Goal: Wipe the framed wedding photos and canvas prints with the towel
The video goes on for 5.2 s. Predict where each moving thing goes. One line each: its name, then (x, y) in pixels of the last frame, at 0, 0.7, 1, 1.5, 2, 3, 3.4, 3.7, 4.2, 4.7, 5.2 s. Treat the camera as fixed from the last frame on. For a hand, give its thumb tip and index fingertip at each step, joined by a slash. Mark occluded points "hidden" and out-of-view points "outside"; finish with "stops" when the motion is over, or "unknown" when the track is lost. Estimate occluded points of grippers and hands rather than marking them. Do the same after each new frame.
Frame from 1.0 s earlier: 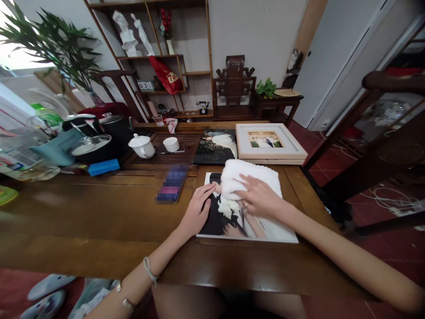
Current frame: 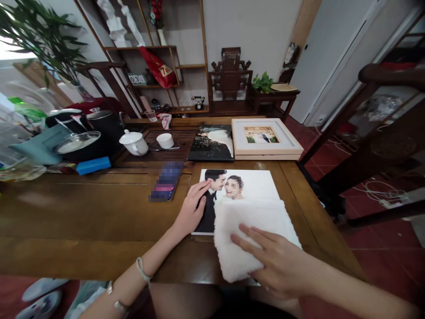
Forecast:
white fluffy towel: (256, 237) (266, 222) (251, 190) (230, 220) (242, 187) (240, 228) (257, 172) (269, 226) (259, 172) (251, 233) (270, 186)
right hand: (257, 271)/(254, 270) (260, 255)/(250, 247) (253, 213)/(233, 207) (235, 250)/(222, 246) (235, 206)/(221, 195) (243, 262)/(231, 258) (256, 191)/(240, 184) (262, 265)/(243, 245) (261, 190)/(244, 183) (257, 269)/(236, 262) (256, 206)/(244, 193)

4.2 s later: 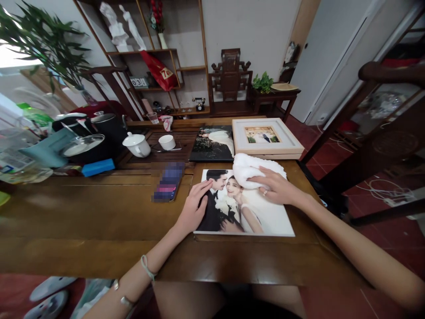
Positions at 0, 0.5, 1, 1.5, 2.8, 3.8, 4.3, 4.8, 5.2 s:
white fluffy towel: (260, 171) (252, 232) (271, 185) (246, 186) (377, 207) (294, 199) (272, 198) (276, 193) (278, 194)
white wedding canvas print with yellow stand: (242, 200) (242, 200) (242, 200) (242, 200) (284, 182) (241, 199) (239, 201) (242, 200) (244, 200)
left hand: (207, 195)/(216, 184) (207, 195)/(216, 184) (207, 195)/(217, 184) (205, 197)/(213, 188) (212, 199)/(203, 185) (203, 185)/(202, 185) (210, 184)/(208, 185) (217, 197)/(207, 186) (219, 196)/(211, 194)
right hand: (262, 189)/(245, 183) (259, 266)/(238, 260) (257, 205)/(245, 192) (243, 207)/(226, 199) (307, 210)/(330, 221) unknown

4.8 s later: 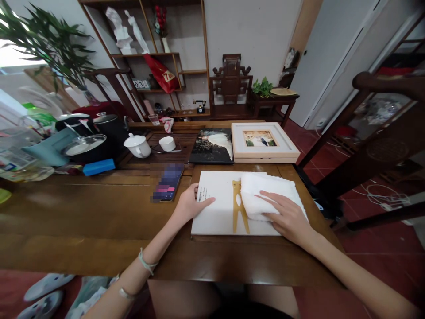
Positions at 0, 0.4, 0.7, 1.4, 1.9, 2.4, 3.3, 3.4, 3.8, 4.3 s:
white fluffy towel: (271, 196) (273, 196) (273, 196) (261, 185) (260, 181) (266, 199) (242, 201) (234, 223) (245, 186) (245, 184)
left hand: (214, 198)/(204, 187) (216, 198)/(208, 196) (216, 201)/(215, 189) stops
right hand: (272, 212)/(262, 216) (276, 212)/(261, 214) (278, 212)/(261, 213) (261, 206)/(245, 201) (258, 199)/(244, 192) (269, 220)/(247, 209) (240, 222)/(227, 218) (234, 245)/(224, 241) (238, 207)/(228, 203) (240, 204)/(227, 200)

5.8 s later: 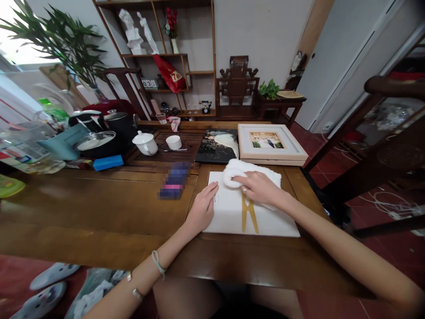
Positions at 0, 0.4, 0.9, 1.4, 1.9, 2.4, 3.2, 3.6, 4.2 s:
white fluffy towel: (252, 175) (277, 222) (278, 183) (274, 183) (264, 209) (263, 207) (271, 219) (251, 181) (282, 184)
right hand: (245, 185)/(233, 181) (272, 244)/(257, 238) (277, 202)/(261, 196) (276, 196)/(259, 190) (267, 228)/(247, 223) (269, 227)/(247, 224) (274, 244)/(245, 230) (245, 193)/(229, 186) (276, 185)/(262, 176)

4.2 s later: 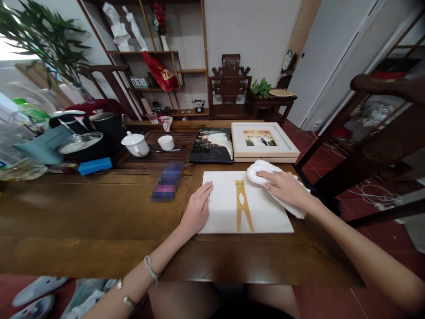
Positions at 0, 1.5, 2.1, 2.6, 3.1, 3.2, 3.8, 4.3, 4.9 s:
white fluffy towel: (276, 182) hidden (239, 209) (240, 223) (257, 179) (255, 184) (254, 181) (252, 190) (255, 208)

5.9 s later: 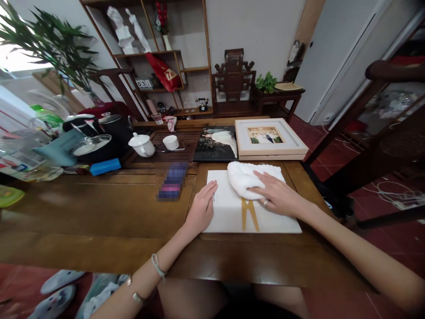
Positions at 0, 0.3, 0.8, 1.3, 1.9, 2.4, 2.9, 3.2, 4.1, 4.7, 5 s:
white fluffy towel: (256, 181) (265, 213) (251, 180) (275, 177) (235, 174) (265, 176) (252, 195) (246, 175) (251, 216) (262, 198) (256, 207)
right hand: (262, 199)/(246, 192) (272, 237)/(250, 229) (252, 188)/(237, 176) (274, 178)/(256, 169) (235, 176)/(218, 172) (264, 185)/(247, 175) (247, 219)/(230, 215) (242, 194)/(223, 187) (243, 244)/(225, 236) (247, 219)/(238, 217) (247, 230)/(234, 227)

